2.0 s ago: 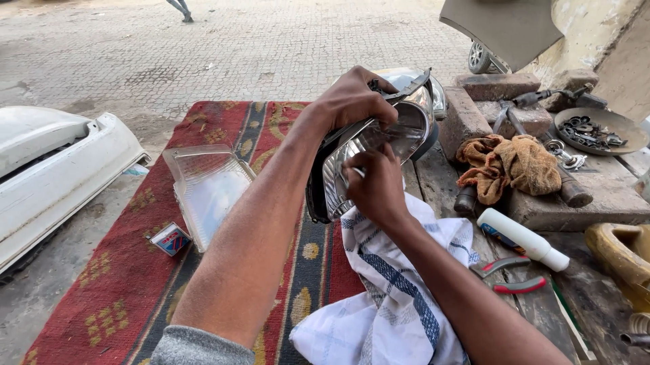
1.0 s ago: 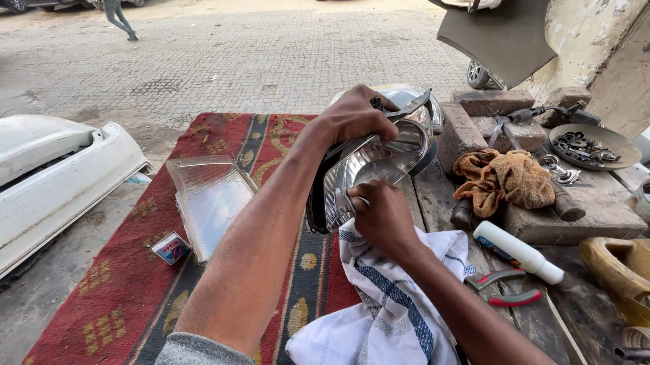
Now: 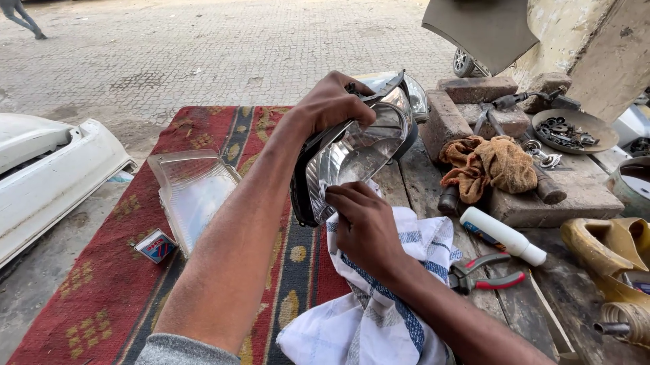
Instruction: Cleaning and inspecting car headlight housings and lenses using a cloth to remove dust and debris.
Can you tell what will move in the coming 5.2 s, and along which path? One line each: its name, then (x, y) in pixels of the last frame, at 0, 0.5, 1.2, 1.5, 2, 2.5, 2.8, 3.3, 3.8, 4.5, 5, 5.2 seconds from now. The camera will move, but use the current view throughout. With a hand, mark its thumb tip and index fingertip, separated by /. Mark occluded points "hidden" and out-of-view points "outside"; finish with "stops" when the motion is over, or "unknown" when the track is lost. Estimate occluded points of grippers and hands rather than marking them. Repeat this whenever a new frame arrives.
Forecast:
left hand: (365, 125)/(378, 104) (373, 130)/(383, 108) (368, 124)/(376, 101) (364, 122)/(373, 99) (359, 117)/(358, 108) (357, 110)/(351, 106) (355, 111)/(349, 106) (355, 114)/(348, 107) (358, 115)/(361, 104) (355, 111)/(358, 101) (357, 115)/(348, 107) (352, 112)/(346, 109)
right hand: (341, 203)/(320, 203) (344, 205)/(324, 207) (341, 204)/(323, 172) (344, 217)/(345, 187) (333, 230)/(330, 219) (336, 253)/(347, 195) (334, 246)/(337, 203) (333, 246)/(338, 203) (352, 259)/(338, 235) (341, 213)/(351, 209) (302, 224)/(309, 175) (311, 245)/(312, 196)

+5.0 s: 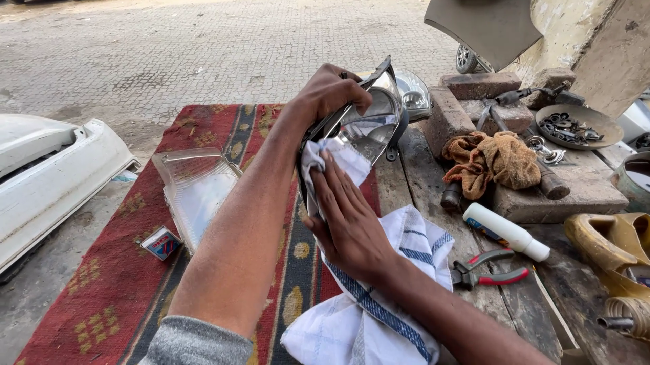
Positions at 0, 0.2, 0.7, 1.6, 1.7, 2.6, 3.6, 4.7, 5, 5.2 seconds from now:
right hand: (306, 218)/(312, 170) (315, 239)/(316, 191) (330, 244)/(319, 209) (333, 230)/(336, 207) (340, 242)/(334, 228) (337, 245)/(334, 240) (395, 191)/(396, 187) (342, 235)/(339, 205) (345, 235)/(335, 212) (364, 229)/(350, 205)

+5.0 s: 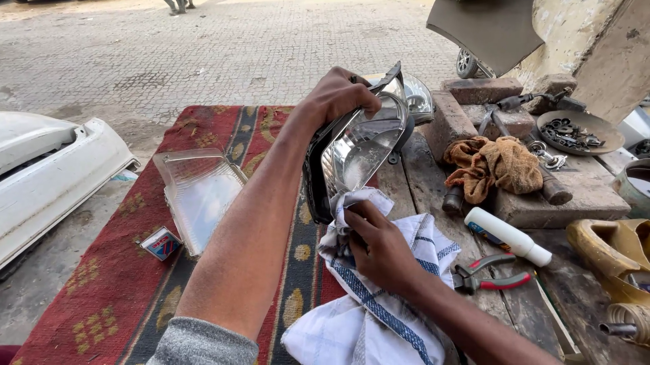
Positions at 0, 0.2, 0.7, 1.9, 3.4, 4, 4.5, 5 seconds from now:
left hand: (368, 114)/(360, 106) (370, 115)/(360, 107) (366, 114)/(374, 100) (349, 146)/(359, 99) (343, 149)/(351, 107) (345, 148)/(357, 108) (343, 145)/(355, 112) (344, 149)/(355, 106)
right hand: (348, 238)/(338, 214) (366, 231)/(353, 207) (393, 203)/(386, 198) (323, 228)/(338, 137) (306, 246)/(350, 176) (297, 236)/(343, 159) (324, 249)/(339, 179) (321, 235)/(332, 159)

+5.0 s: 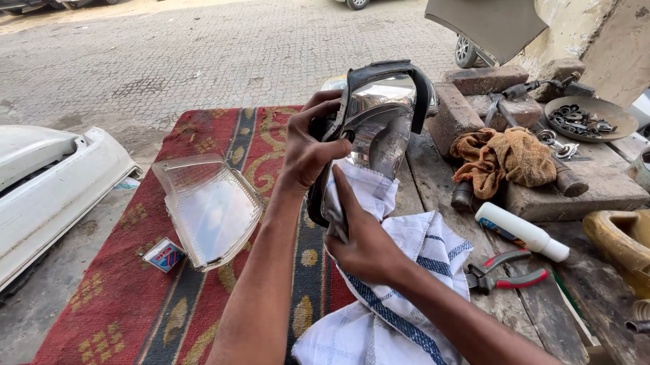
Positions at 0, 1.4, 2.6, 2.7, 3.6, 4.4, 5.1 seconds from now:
black headlight housing with chrome reflector: (368, 142) (343, 130) (358, 153) (354, 153) (355, 154) stops
white cloth with blue stripes: (386, 288) (398, 272) (388, 291) (386, 290) (391, 293) (384, 301) (382, 300)
left hand: (349, 150)/(358, 105) (320, 133)/(332, 89) (344, 153)/(358, 113) (341, 152)/(353, 108) (347, 147)/(359, 108) (362, 142)/(371, 109) (356, 149)/(363, 114)
right hand: (329, 241)/(336, 160) (436, 184)/(435, 176) (358, 226)/(345, 172) (368, 235)/(355, 190) (353, 241)/(342, 210) (354, 224)/(355, 194) (343, 221)/(349, 188)

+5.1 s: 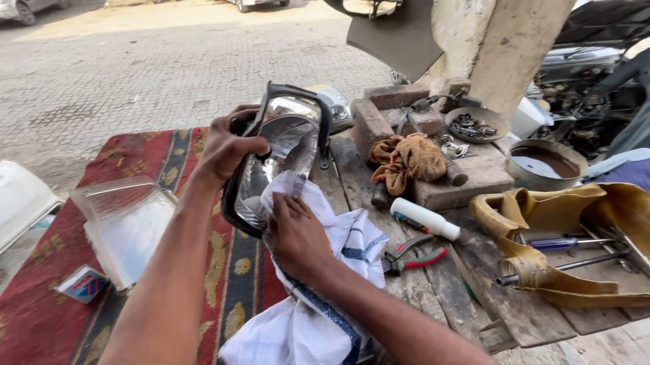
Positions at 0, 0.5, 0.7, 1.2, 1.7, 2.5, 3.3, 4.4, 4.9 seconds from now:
black headlight housing with chrome reflector: (276, 158) (279, 157) (279, 156) (280, 156) (262, 134) (279, 133) (282, 186) (257, 181) (273, 196)
white cloth with blue stripes: (310, 289) (323, 283) (317, 281) (313, 289) (322, 272) (319, 274) (326, 275) (330, 266) (313, 277)
left hand: (271, 154)/(276, 123) (271, 147)/(275, 120) (277, 151)/(281, 124) (276, 149)/(281, 122) (244, 139)/(240, 99) (246, 134)/(242, 130) (264, 162)/(246, 122) (282, 162)/(231, 115) (303, 159)/(253, 113)
right hand: (269, 221)/(274, 191) (267, 219)/(272, 198) (273, 220)/(274, 196) (280, 224)/(282, 196) (354, 198)/(349, 184) (299, 192)/(308, 204) (340, 166)/(337, 178) (341, 208)/(341, 167) (297, 210)/(289, 182)

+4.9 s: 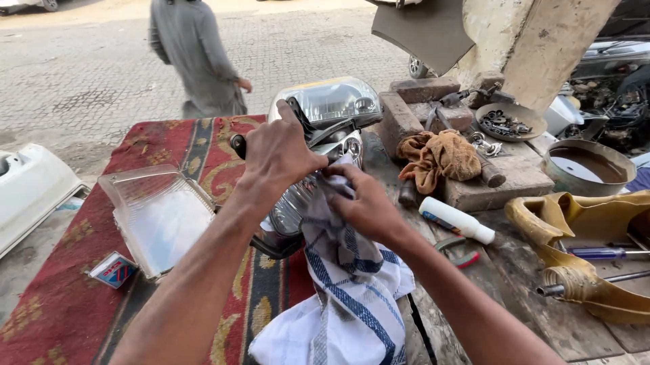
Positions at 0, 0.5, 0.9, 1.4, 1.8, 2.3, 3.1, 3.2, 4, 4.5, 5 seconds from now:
black headlight housing with chrome reflector: (300, 193) (298, 183) (310, 185) (314, 187) (316, 185) (314, 185) (318, 185) (318, 185) (312, 183) stops
white cloth with blue stripes: (340, 279) (341, 288) (339, 291) (340, 292) (341, 289) (342, 291) (343, 294) (341, 294) (339, 292) (339, 291) (345, 282)
left hand: (332, 156)/(283, 107) (327, 156)/(270, 111) (334, 161)/(287, 113) (347, 165)/(301, 109) (343, 166)/(304, 112) (343, 167)/(303, 113) (350, 166)/(307, 110) (350, 166)/(306, 110) (340, 159)/(294, 109) stops
right hand: (326, 209)/(318, 179) (315, 233)/(306, 202) (308, 231)/(324, 199) (290, 237)/(306, 194) (297, 227)/(305, 188) (301, 222)/(298, 187) (332, 229)/(330, 202) (323, 232)/(322, 201) (289, 236)/(283, 207) (287, 248)/(284, 192) (370, 195)/(367, 187)

